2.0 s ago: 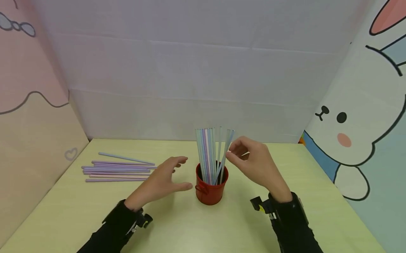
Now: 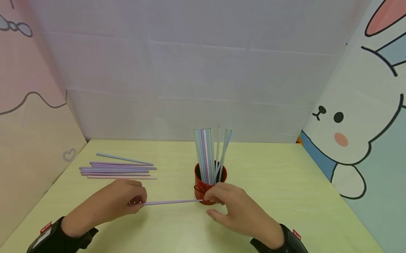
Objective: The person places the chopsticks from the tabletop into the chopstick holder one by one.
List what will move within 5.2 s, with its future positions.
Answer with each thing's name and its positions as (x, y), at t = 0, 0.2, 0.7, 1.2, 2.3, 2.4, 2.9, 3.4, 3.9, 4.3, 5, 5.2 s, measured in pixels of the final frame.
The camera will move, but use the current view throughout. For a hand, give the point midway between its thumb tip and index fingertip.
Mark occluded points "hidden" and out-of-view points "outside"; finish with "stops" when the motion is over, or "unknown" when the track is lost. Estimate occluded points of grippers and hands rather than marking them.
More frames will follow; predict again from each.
purple straw: (164, 202) (187, 211) (205, 212) (208, 215) (226, 145) (222, 148) (215, 156) (221, 155) stops
left hand: (142, 205) (158, 211) (182, 215) (188, 209) (208, 176) (207, 176) (207, 176) (203, 176) (157, 172) (116, 177) (107, 180) (102, 182)
right hand: (206, 208) (202, 210) (197, 214) (203, 217) (224, 148) (221, 151) (215, 163) (219, 159) (212, 169) (211, 195) (208, 211) (209, 211)

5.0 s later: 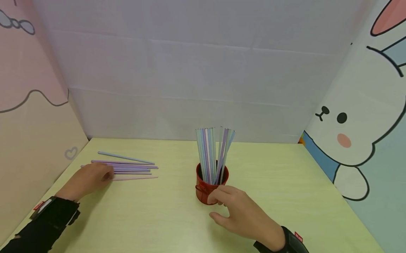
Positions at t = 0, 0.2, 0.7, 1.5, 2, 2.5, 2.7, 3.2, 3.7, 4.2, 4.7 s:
pink straw: (124, 179) (126, 180) (147, 191) (209, 211) (214, 211) (212, 210) (216, 195) (232, 140) (223, 151) (217, 155) (212, 155)
left hand: (108, 179) (103, 181) (125, 194) (183, 210) (192, 210) (194, 183) (190, 167) (206, 174) (208, 176) (208, 177) (201, 177)
right hand: (209, 211) (210, 211) (209, 208) (201, 210) (205, 211) (215, 210) (218, 198) (230, 146) (218, 155) (214, 164) (216, 162)

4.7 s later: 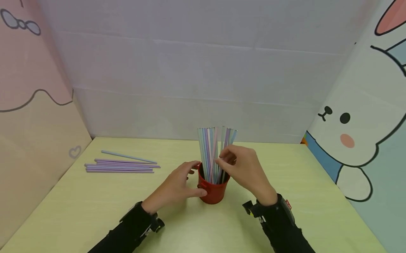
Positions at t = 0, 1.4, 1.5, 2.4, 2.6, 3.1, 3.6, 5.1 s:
purple straw: (121, 172) (119, 173) (118, 175) (153, 190) (168, 200) (210, 212) (213, 214) (225, 146)
left hand: (202, 177) (112, 176) (110, 177) (134, 193) (147, 201) (184, 212) (195, 213) (211, 174)
right hand: (218, 162) (223, 206) (223, 207) (221, 206) (217, 207) (206, 214) (209, 216) (222, 154)

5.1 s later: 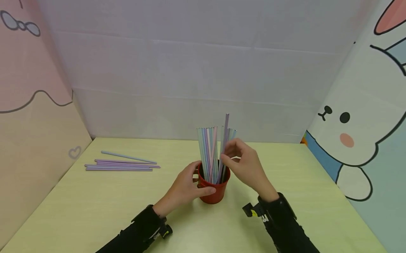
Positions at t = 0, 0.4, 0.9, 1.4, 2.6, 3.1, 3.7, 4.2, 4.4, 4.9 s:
purple straw: (225, 146) (222, 154) (225, 154) (230, 155) stops
purple straw: (119, 170) (119, 170) (119, 170) (119, 170) (120, 175) (135, 181) (187, 204) (216, 212) stops
left hand: (210, 174) (211, 174) (210, 175) (167, 167) (110, 176) (117, 182) (162, 204) (192, 211) (194, 212) (200, 201)
right hand: (222, 154) (221, 162) (226, 158) (218, 168) (201, 220) (204, 218) (202, 211) (205, 210) (206, 212) (214, 214)

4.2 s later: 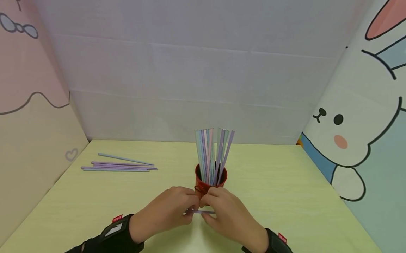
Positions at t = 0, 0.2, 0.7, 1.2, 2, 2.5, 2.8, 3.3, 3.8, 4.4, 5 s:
purple straw: (213, 212) (213, 213) (210, 215) (214, 176) (224, 149) (215, 156) (210, 156) stops
left hand: (189, 212) (191, 213) (197, 202) (192, 164) (208, 176) (208, 176) (207, 177) (165, 166) (121, 170) (105, 174) (102, 181)
right hand: (202, 211) (203, 213) (210, 215) (217, 182) (221, 155) (215, 165) (216, 162) (219, 169) (215, 190) (209, 215) (210, 215)

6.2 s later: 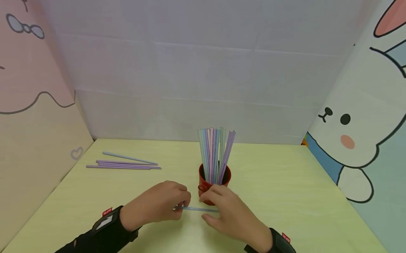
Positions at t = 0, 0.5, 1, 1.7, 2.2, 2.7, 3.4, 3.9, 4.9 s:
blue straw: (204, 209) (214, 210) (211, 200) (231, 140) (227, 147) (224, 156) stops
purple straw: (119, 168) (119, 168) (119, 168) (119, 168) (119, 168) (119, 168) (119, 168) (119, 168) (116, 176)
left hand: (179, 209) (193, 210) (189, 177) (211, 173) (213, 175) (213, 175) (194, 174) (122, 170) (104, 175)
right hand: (201, 210) (205, 211) (214, 201) (228, 146) (223, 153) (223, 158) (226, 157) (224, 183) (218, 214)

